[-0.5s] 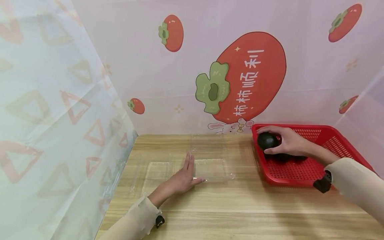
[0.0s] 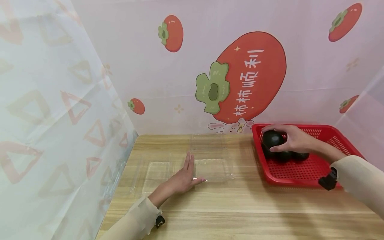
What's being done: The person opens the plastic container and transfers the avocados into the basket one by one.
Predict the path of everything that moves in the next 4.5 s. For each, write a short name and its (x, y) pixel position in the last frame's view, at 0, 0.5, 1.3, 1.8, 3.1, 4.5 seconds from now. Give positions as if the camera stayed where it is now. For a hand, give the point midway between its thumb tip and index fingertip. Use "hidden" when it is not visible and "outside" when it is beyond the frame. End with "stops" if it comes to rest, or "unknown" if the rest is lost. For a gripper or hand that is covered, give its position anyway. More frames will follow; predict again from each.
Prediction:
dark green avocado: (274, 139) (279, 138) (290, 136) (298, 136) (312, 140) (316, 148)
right hand: (267, 142) (273, 140) (286, 139) (294, 138) (307, 142) (313, 151)

